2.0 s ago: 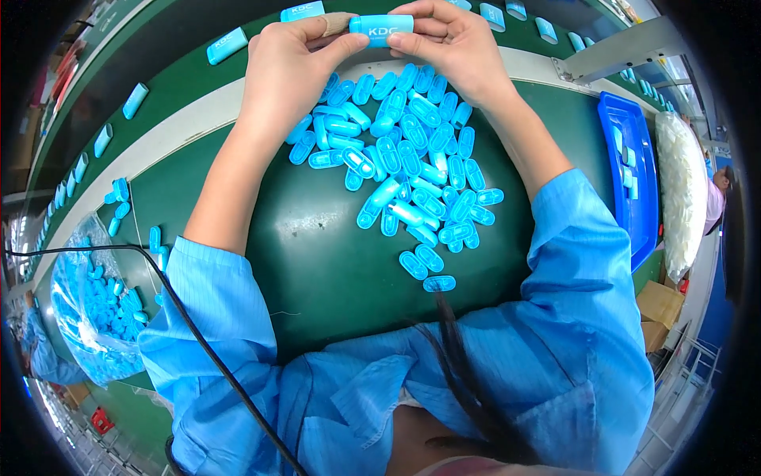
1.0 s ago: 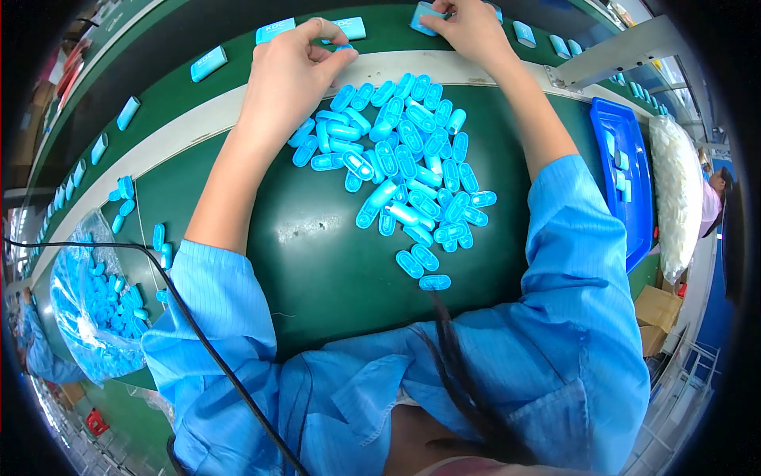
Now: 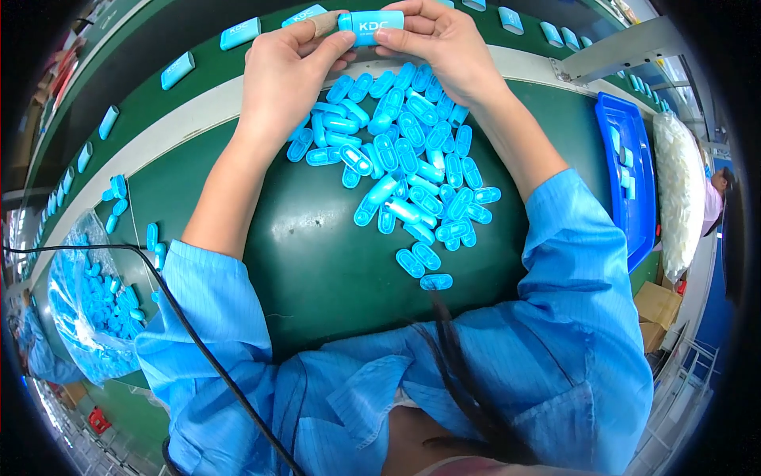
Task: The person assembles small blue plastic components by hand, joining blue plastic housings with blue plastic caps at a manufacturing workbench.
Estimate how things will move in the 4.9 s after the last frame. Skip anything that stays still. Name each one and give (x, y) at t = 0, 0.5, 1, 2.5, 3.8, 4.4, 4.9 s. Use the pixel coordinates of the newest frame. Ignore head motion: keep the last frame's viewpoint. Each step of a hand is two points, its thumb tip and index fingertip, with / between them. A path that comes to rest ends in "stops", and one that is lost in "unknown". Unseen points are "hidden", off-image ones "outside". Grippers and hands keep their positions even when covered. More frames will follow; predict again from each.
blue KDC housing: (376, 26) (370, 31) (348, 26) (234, 47) stops
blue KDC housing: hidden hidden hidden (366, 30) (254, 37) stops
blue KDC housing: hidden hidden hidden outside (356, 11) (351, 32) (343, 34)
blue oval cap: hidden hidden hidden hidden (329, 39) (319, 24) (320, 32)
left hand: (349, 36)/(343, 21) (354, 34)/(347, 21) (342, 45)/(332, 24) (337, 39)/(334, 25) (325, 56)/(326, 38) (321, 36)/(321, 22) (326, 52)/(322, 28)
right hand: (380, 35)/(381, 20) (386, 37)/(386, 20) (367, 29)/(365, 16) (380, 37)/(373, 23) (365, 13)/outside (362, 41)/(355, 28) (362, 46)/(353, 21)

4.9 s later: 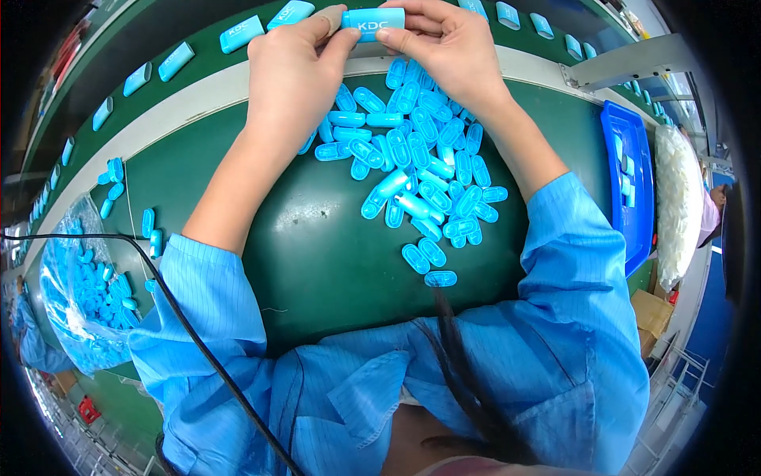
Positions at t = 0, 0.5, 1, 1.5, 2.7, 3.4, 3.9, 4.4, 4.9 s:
blue KDC housing: (373, 24) (200, 37) stops
blue KDC housing: hidden (390, 3) (408, 3) (388, 22) (259, 22) stops
blue KDC housing: hidden hidden hidden hidden (404, 2) (398, 24) (388, 30) (359, 16) (315, 6)
blue KDC housing: hidden hidden hidden hidden hidden outside outside outside (375, 0)
blue oval cap: hidden hidden (352, 38) (348, 17) hidden hidden hidden hidden hidden
blue oval cap: hidden hidden (412, 59) (412, 59) (420, 62) (352, 20) (358, 27) hidden hidden
left hand: (349, 42)/(346, 19) (375, 58)/(406, 45) (354, 51)/(366, 25) (348, 25)/(350, 19) (415, 67)/(405, 48) (353, 32)/(351, 11) (364, 38)/(360, 12) (332, 39)/(328, 6) (334, 95)/(341, 69)
right hand: (388, 38)/(380, 14) outside (411, 10)/outside (396, 31)/(395, 18) outside (400, 30)/(396, 17) (403, 39)/(399, 19) (380, 21)/(380, 6) outside

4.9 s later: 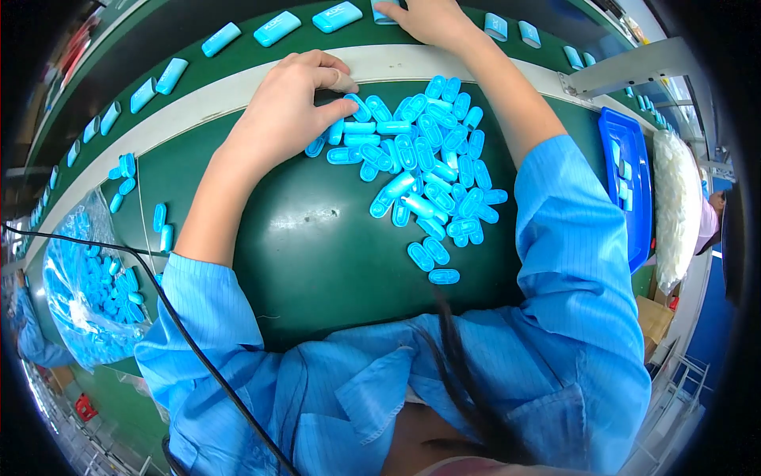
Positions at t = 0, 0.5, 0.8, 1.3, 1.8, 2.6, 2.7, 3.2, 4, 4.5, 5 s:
blue KDC housing: (385, 11) (409, 39) (414, 34) (389, 26) (398, 38) (333, 9) (336, 3) stops
bunch of blue housings: hidden hidden hidden hidden (368, 1) (368, 1) (368, 1) (368, 1) (629, 175) stops
blue KDC housing: hidden (484, 16) (484, 16) (484, 16) (484, 16) (484, 16) (484, 16) (484, 16) (484, 16) (484, 16) (473, 31)
blue oval cap: (357, 108) (376, 68) (371, 69) (352, 41) (355, 33) hidden hidden hidden hidden hidden hidden
left hand: (345, 100)/(352, 75) (342, 59)/(354, 35) (363, 70)/(370, 44) (348, 38)/(353, 31) (357, 42)/(358, 21) (320, 73)/(307, 24) (353, 154)/(328, 74) (439, 147)/(433, 74) (467, 204)/(494, 179) (439, 67)/(424, 54) (433, 65)/(435, 49)
right hand: (390, 2)/outside (408, 32)/(405, 27) (417, 24)/(407, 23) (392, 39)/(388, 19) (392, 44)/(387, 25) (340, 19)/outside (355, 14)/outside (393, 11)/outside (626, 176)/(637, 171) (495, 19)/(497, 5) (452, 37)/(460, 18)

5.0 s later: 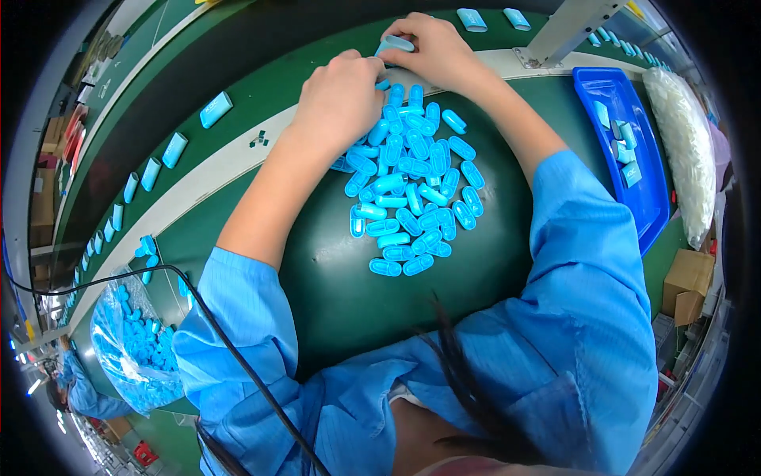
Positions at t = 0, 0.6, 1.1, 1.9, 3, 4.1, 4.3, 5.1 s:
blue KDC housing: (395, 46) (343, 52) (342, 66) (248, 90) stops
blue KDC housing: (462, 28) (462, 28) (462, 28) (378, 43) (353, 68) (306, 63) stops
blue KDC housing: (472, 19) (472, 19) (472, 19) (472, 19) (472, 19) (363, 40) (362, 52) (350, 79)
blue oval cap: (382, 86) (305, 65) (320, 66) hidden hidden hidden hidden hidden
blue oval cap: hidden hidden hidden (353, 116) (327, 67) hidden hidden hidden
blue oval cap: hidden hidden hidden hidden (333, 140) (335, 128) (326, 92) (330, 73)
left hand: (374, 94)/(372, 76) (311, 71)/(314, 58) (321, 78)/(320, 60) (333, 109)/(355, 91) (333, 79)/(330, 62) (330, 135)/(327, 120) (331, 102)/(330, 79) (337, 86)/(334, 74)
right hand: (385, 57)/(388, 34) (348, 64)/(352, 45) (350, 72)/(346, 57) (334, 23)/(341, 11) (359, 73)/(354, 60) (366, 31)/(373, 17) (374, 46)/(379, 37) (365, 79)/(356, 66)

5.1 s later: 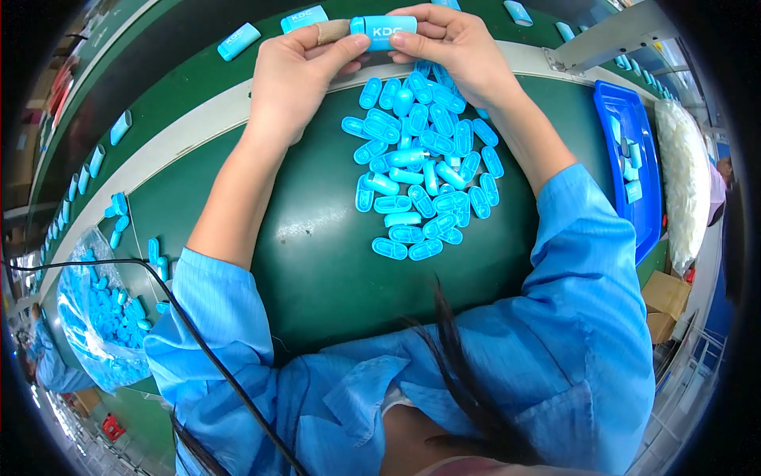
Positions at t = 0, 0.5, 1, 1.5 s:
blue KDC housing: (390, 32) (382, 39) (354, 12) (339, 8)
blue KDC housing: (446, 4) (446, 4) (430, 6) (418, 8)
left hand: (364, 42)/(359, 30) (363, 56)/(359, 31) (323, 39)/(332, 14) (347, 100)/(364, 79)
right hand: (396, 41)/(386, 26) (392, 46)/(384, 29) (365, 8)/outside (424, 8)/outside

